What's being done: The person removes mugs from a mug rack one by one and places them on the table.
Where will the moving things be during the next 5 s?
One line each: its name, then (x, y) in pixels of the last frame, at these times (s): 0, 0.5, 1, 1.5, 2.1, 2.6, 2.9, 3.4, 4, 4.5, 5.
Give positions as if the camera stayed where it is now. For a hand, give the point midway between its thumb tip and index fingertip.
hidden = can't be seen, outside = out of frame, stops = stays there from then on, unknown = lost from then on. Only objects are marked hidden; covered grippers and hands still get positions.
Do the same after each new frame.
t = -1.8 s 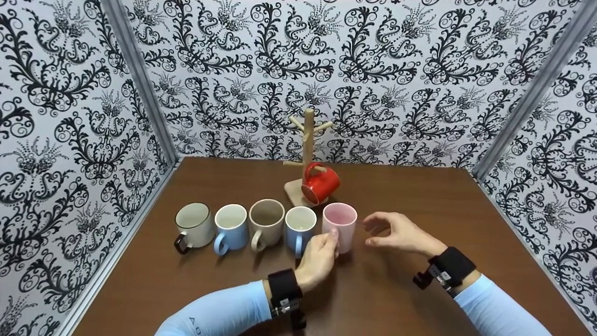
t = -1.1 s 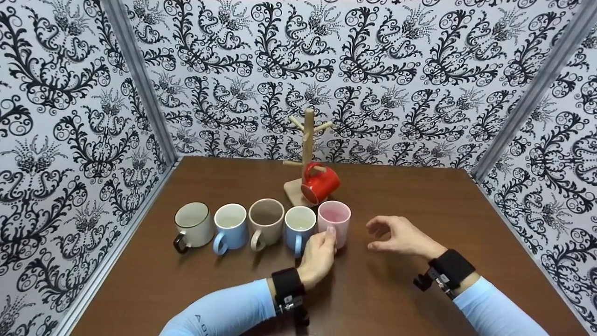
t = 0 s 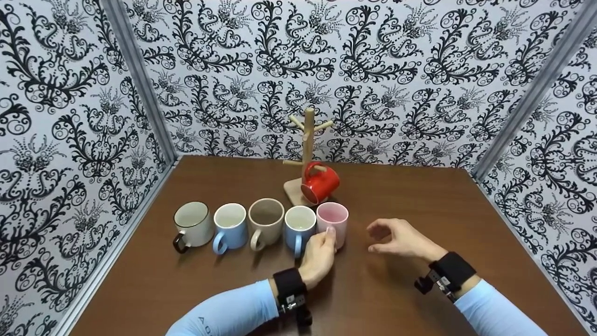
left hand: (335, 241) (336, 244) (337, 247) (338, 251) (341, 252) (342, 260) (337, 266) (329, 270) (321, 290) (317, 293) (316, 296)
right hand: (370, 244) (370, 247) (367, 250) (365, 253) (364, 256) (364, 256) (365, 256) (365, 256) (364, 233) (364, 210) (356, 195)

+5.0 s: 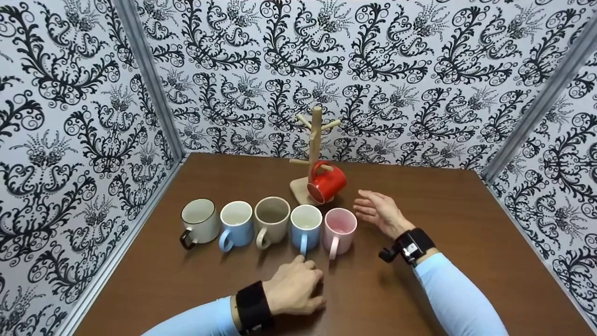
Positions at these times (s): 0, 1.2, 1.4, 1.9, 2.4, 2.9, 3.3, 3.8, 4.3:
red mug: (326, 182) (326, 183) (326, 183) (326, 183) (326, 183) (331, 181) (337, 179) (339, 174) (339, 171)
right hand: (362, 195) (342, 182) (340, 182) (340, 181) (335, 183) (340, 175) (338, 168) (338, 163) (339, 158)

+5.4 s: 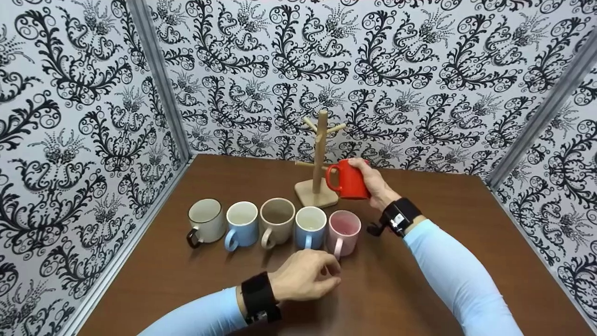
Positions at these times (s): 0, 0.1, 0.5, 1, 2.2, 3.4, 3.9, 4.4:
red mug: (352, 179) (351, 180) (349, 183) (350, 192) (352, 220) (376, 237) (386, 239) (385, 234)
left hand: (340, 281) (340, 279) (339, 268) (335, 243) (332, 231) (361, 254) (375, 257) (381, 252)
right hand: (349, 165) (348, 165) (346, 169) (345, 178) (343, 212) (370, 237) (382, 239) (385, 232)

